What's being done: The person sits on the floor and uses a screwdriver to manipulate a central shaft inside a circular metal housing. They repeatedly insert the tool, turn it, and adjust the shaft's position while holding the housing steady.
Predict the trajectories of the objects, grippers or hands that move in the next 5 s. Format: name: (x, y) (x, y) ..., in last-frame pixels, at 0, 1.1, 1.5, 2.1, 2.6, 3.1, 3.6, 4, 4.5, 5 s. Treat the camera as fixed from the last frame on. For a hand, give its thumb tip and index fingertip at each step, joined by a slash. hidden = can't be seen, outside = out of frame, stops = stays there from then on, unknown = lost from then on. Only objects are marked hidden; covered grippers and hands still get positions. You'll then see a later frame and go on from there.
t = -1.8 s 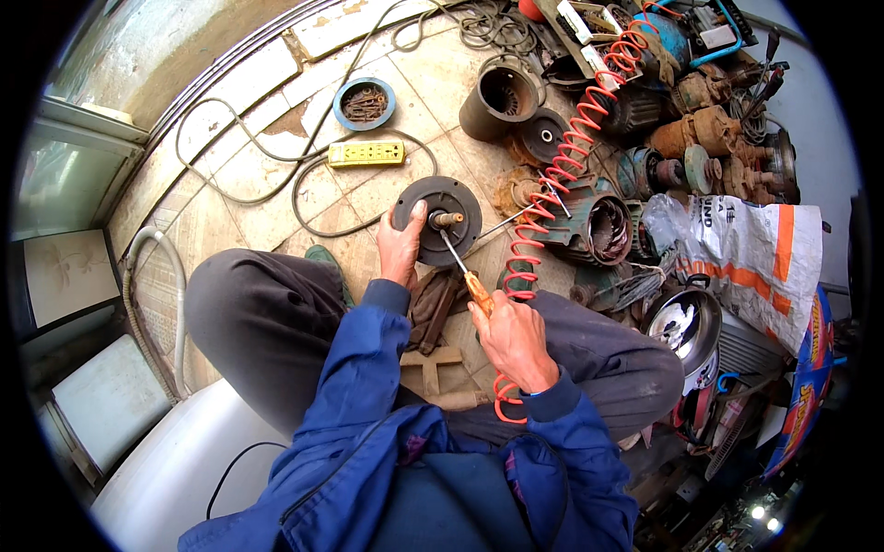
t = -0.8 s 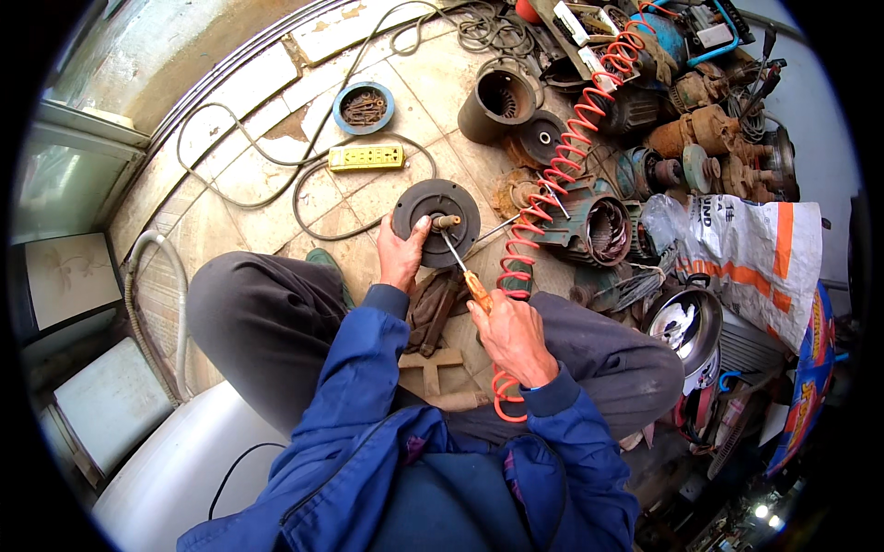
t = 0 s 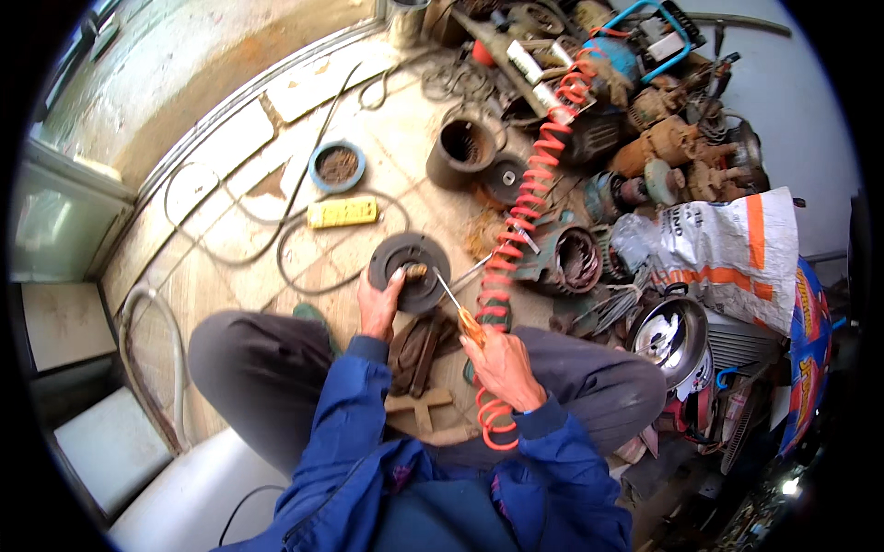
round dark metal housing with central shaft: (410, 272) (393, 271) (383, 272) (382, 272) (389, 273) (388, 274) (396, 275) (397, 278) (378, 279) (375, 272)
orange air blow gun on red coiled hose: (470, 324) (451, 277) stops
left hand: (401, 272)/(386, 260) (350, 258)/(368, 261) (338, 245)/(355, 254) (340, 246)/(356, 253) (345, 246)/(360, 253) (343, 247)/(362, 257) (349, 246)/(366, 266) (347, 250)/(364, 269) (336, 250)/(351, 252) (338, 245)/(355, 253)
right hand: (466, 338)/(481, 340) (517, 230)/(528, 226) (495, 232)/(500, 229) (504, 245)/(517, 237) (506, 246)/(521, 236) (508, 247)/(518, 242) (514, 248)/(525, 240) (502, 396)/(517, 362) (483, 468)/(478, 449) (485, 309)/(486, 303)

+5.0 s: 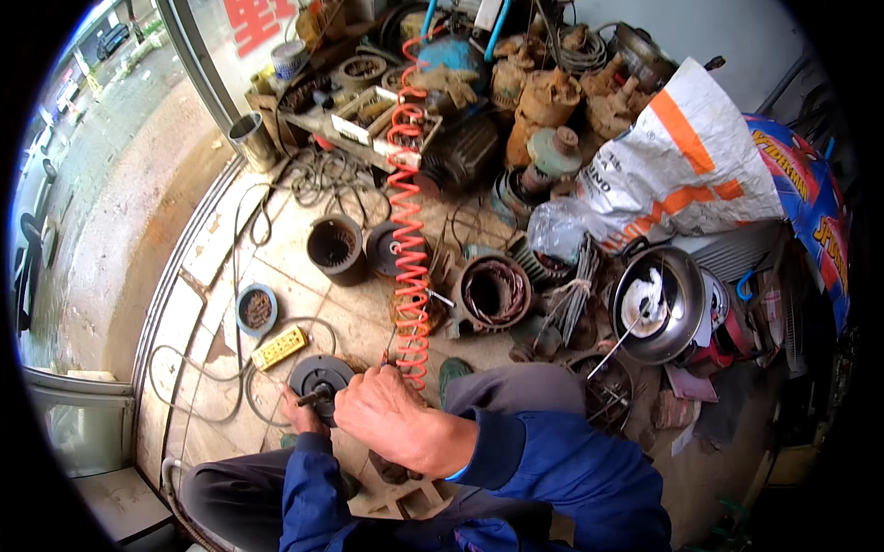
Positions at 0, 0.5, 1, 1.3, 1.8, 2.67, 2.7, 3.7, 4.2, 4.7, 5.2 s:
round dark metal housing with central shaft: (323, 389) (326, 389) (326, 389) (339, 387) (341, 385) (332, 387) stops
left hand: (279, 382)/(300, 380) (278, 382)/(302, 386) (279, 382)/(300, 385) (286, 384)/(310, 387) (305, 393)/(301, 389) (337, 423)/(325, 404) (339, 423)/(327, 403) (339, 413)/(329, 396) (323, 409)/(318, 399) (319, 402)/(315, 397) (331, 398)/(312, 399)
right hand: (369, 412)/(368, 407) (368, 409)/(366, 402) (362, 404)/(361, 398) (382, 396)/(379, 391) (382, 396)/(382, 377) (349, 401)/(341, 377) (349, 400)/(340, 377) (346, 403)/(338, 384) stops

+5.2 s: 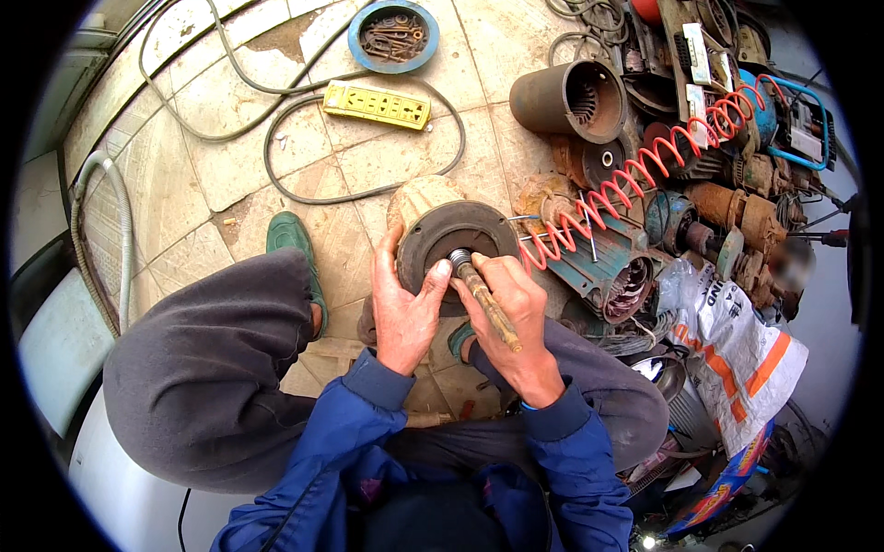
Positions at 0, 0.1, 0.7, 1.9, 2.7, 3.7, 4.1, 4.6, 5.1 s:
orange air blow gun on red coiled hose: hidden hidden hidden hidden hidden (460, 223) (466, 223) (467, 230) (499, 260)
left hand: (445, 263)/(399, 229) (442, 263)/(389, 226) (445, 293)/(446, 252) (439, 283)/(451, 254) (434, 273)/(447, 245) (436, 271)/(441, 244) (438, 274)/(442, 245) (437, 267)/(444, 240) (434, 263)/(441, 237)
right hand: (467, 284)/(473, 254) (475, 281)/(477, 262) (477, 270)/(473, 259) (466, 267)/(464, 261) (462, 257)/(457, 252) (459, 223)/(453, 233) (461, 225)/(453, 235) (468, 225)/(468, 229) (495, 256)/(497, 244)

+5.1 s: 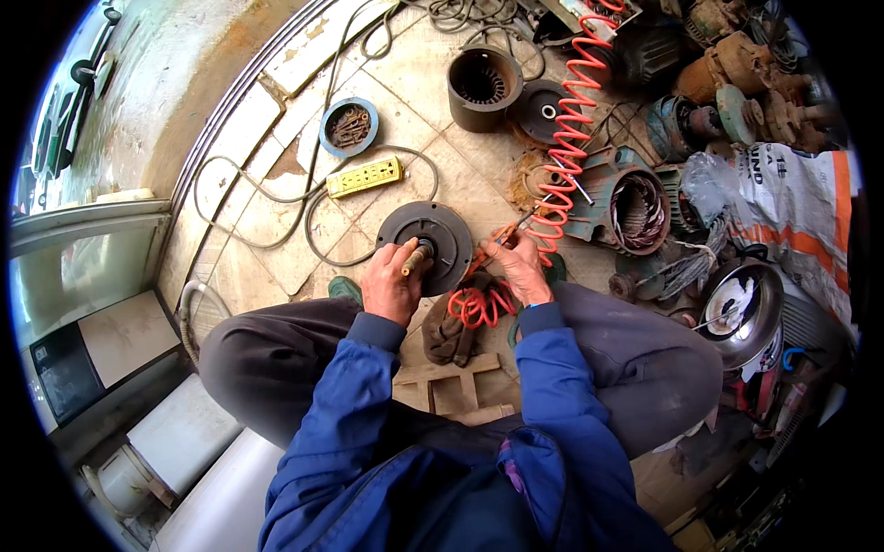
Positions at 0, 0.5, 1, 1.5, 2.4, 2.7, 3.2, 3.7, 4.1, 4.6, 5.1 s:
orange air blow gun on red coiled hose: (495, 244) (551, 320) (629, 208) (495, 330) (496, 292) (488, 293) (488, 294) (486, 295) stops
right hand: (483, 241)/(492, 233) (520, 377)/(526, 330) (684, 181)/(594, 188) (482, 364)/(500, 318) (480, 311)/(508, 313) (476, 307)/(511, 316) (475, 308)/(512, 318) (473, 307)/(509, 318) (472, 303)/(504, 312) stops

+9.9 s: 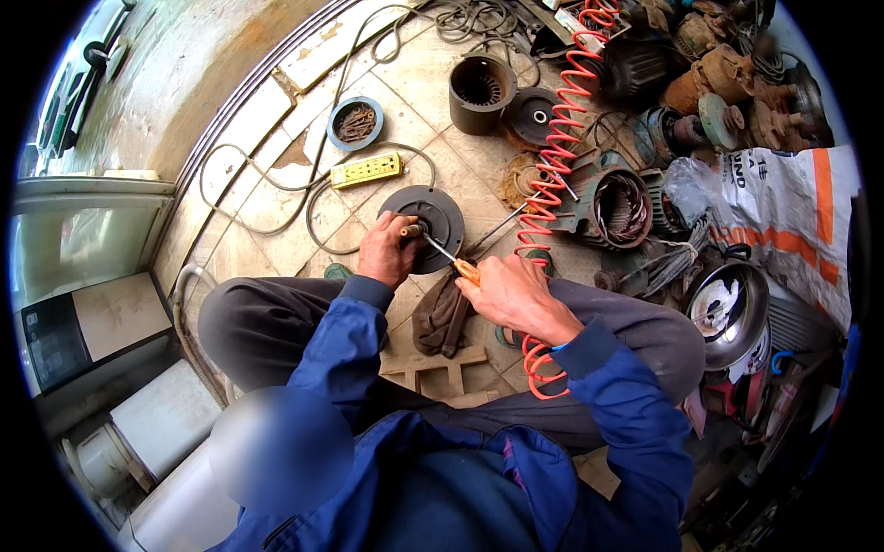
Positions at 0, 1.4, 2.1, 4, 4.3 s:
left hand: (416, 240)/(415, 221) (420, 247)/(402, 215) (420, 249)/(413, 222) (419, 235)/(396, 230) (418, 238)/(394, 232)
right hand: (460, 284)/(485, 287) (461, 286)/(485, 287) (462, 287)/(486, 289) (433, 227)/(458, 221) (430, 229)/(453, 221)

